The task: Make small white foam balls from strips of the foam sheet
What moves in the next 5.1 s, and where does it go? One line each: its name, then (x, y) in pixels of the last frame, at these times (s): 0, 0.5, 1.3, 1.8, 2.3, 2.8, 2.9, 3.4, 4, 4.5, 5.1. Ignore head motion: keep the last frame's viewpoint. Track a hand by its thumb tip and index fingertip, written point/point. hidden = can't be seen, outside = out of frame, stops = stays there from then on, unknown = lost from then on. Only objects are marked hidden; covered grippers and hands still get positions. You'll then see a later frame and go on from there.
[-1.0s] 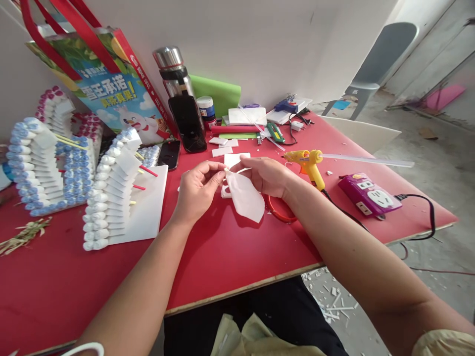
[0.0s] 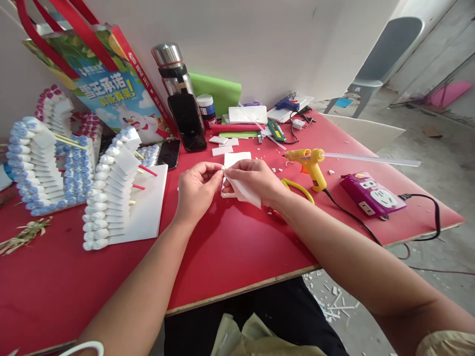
left hand: (225, 171)/(225, 169) (226, 173)/(226, 171) (226, 173)/(227, 172) (228, 171)/(225, 169) (228, 173)/(229, 171) (226, 171)/(226, 169) (225, 172)/(226, 169) (229, 173)/(228, 170) (230, 173)/(233, 167) (231, 176)/(231, 172) (234, 178)/(229, 176)
right hand: (224, 170)/(229, 177) (227, 174)/(230, 175) (226, 173)/(230, 178) (227, 172)/(229, 177) (231, 172)/(233, 176) (233, 160)/(232, 172) (234, 158)/(231, 173) (227, 175)/(236, 176) (230, 168)/(233, 173) (229, 176)/(233, 178) (233, 180)/(238, 181)

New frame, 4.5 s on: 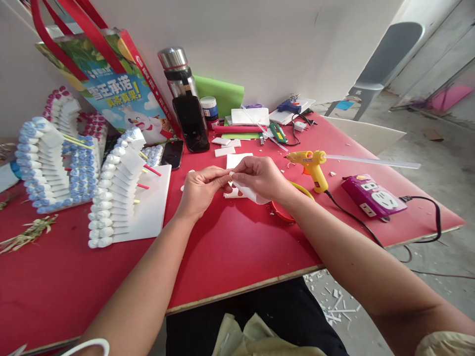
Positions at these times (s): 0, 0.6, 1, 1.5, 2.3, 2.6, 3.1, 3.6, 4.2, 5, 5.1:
thin white foam strip: (249, 192) (240, 192) (245, 187) (251, 188) (245, 185) (249, 191) (235, 178) (231, 176) (231, 175) (247, 182) (247, 183)
left hand: (235, 176)/(235, 173) (237, 178)/(233, 177) (228, 171)/(226, 168) (232, 172)/(230, 170) stops
right hand: (233, 176)/(237, 178) (236, 180)/(241, 181) (239, 153)/(233, 176) (244, 149)/(230, 174) (226, 172)/(230, 184) (225, 177)/(234, 187) (228, 172)/(234, 178) (233, 175)/(233, 180) (234, 175)/(234, 181) (235, 157)/(233, 171) (234, 159)/(232, 171)

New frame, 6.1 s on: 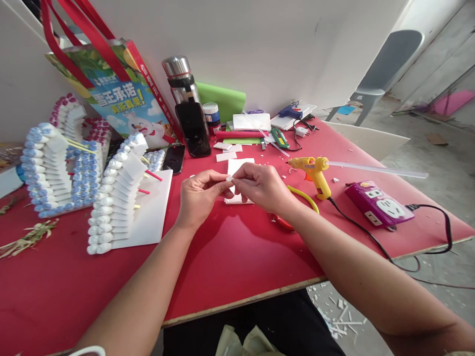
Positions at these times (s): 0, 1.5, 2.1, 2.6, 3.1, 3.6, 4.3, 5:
left hand: (235, 182)/(230, 180) (226, 177)/(220, 179) (224, 177)/(219, 181) (236, 183)/(228, 186) (235, 185)/(232, 188) (236, 186)/(232, 187) (236, 184)/(232, 186) (224, 177)/(219, 179)
right hand: (235, 183)/(235, 187) (231, 188)/(226, 167) (242, 179)/(237, 179) (239, 189)/(236, 186) (241, 188)/(235, 185) (242, 186)/(236, 184) (243, 186)/(237, 182) (232, 186)/(240, 198)

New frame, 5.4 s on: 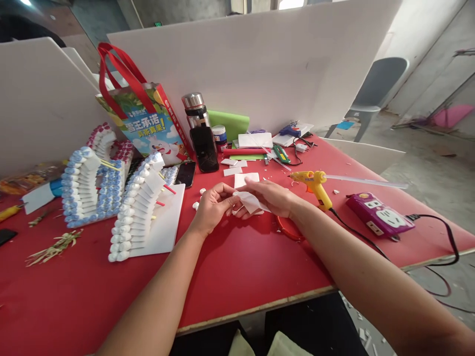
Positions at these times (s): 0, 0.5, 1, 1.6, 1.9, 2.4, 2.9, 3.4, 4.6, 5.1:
thin white foam strip: (249, 200) (241, 192) (245, 193) (251, 205) (244, 197) stops
right hand: (245, 178)/(234, 194) (239, 194)/(240, 200) (246, 173)/(238, 189) (239, 193)/(239, 201) (241, 198)/(233, 195) (244, 199)/(233, 196) (240, 195)/(237, 192) (238, 194)/(244, 200) (243, 198)/(241, 205) (244, 195)/(246, 204)

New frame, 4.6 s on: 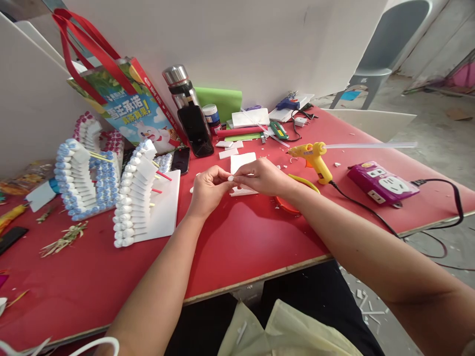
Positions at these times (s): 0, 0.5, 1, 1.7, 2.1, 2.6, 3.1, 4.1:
thin white foam strip: (233, 179) (235, 176) (234, 175) (243, 174) (244, 178) (235, 173) (237, 175) (232, 175)
right hand: (236, 179)/(235, 186) (237, 176)/(241, 185) (240, 174)/(238, 179) (236, 159)/(239, 169) (237, 167)/(235, 172) (229, 176)/(239, 174) (235, 176)/(241, 179) (233, 176)/(238, 180)

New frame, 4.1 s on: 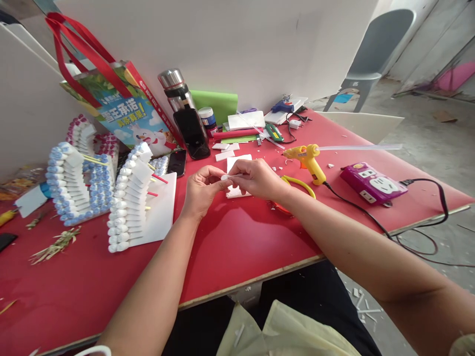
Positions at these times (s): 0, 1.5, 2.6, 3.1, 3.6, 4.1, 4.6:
left hand: (234, 182)/(225, 177) (228, 172)/(229, 170) (230, 175)/(230, 171) (231, 175)/(231, 172) stops
right hand: (229, 178)/(234, 182) (232, 157)/(231, 170) (229, 165)/(231, 178) (226, 176)/(232, 182) (230, 174)/(237, 178) (233, 177)/(235, 180) (235, 176)/(235, 179)

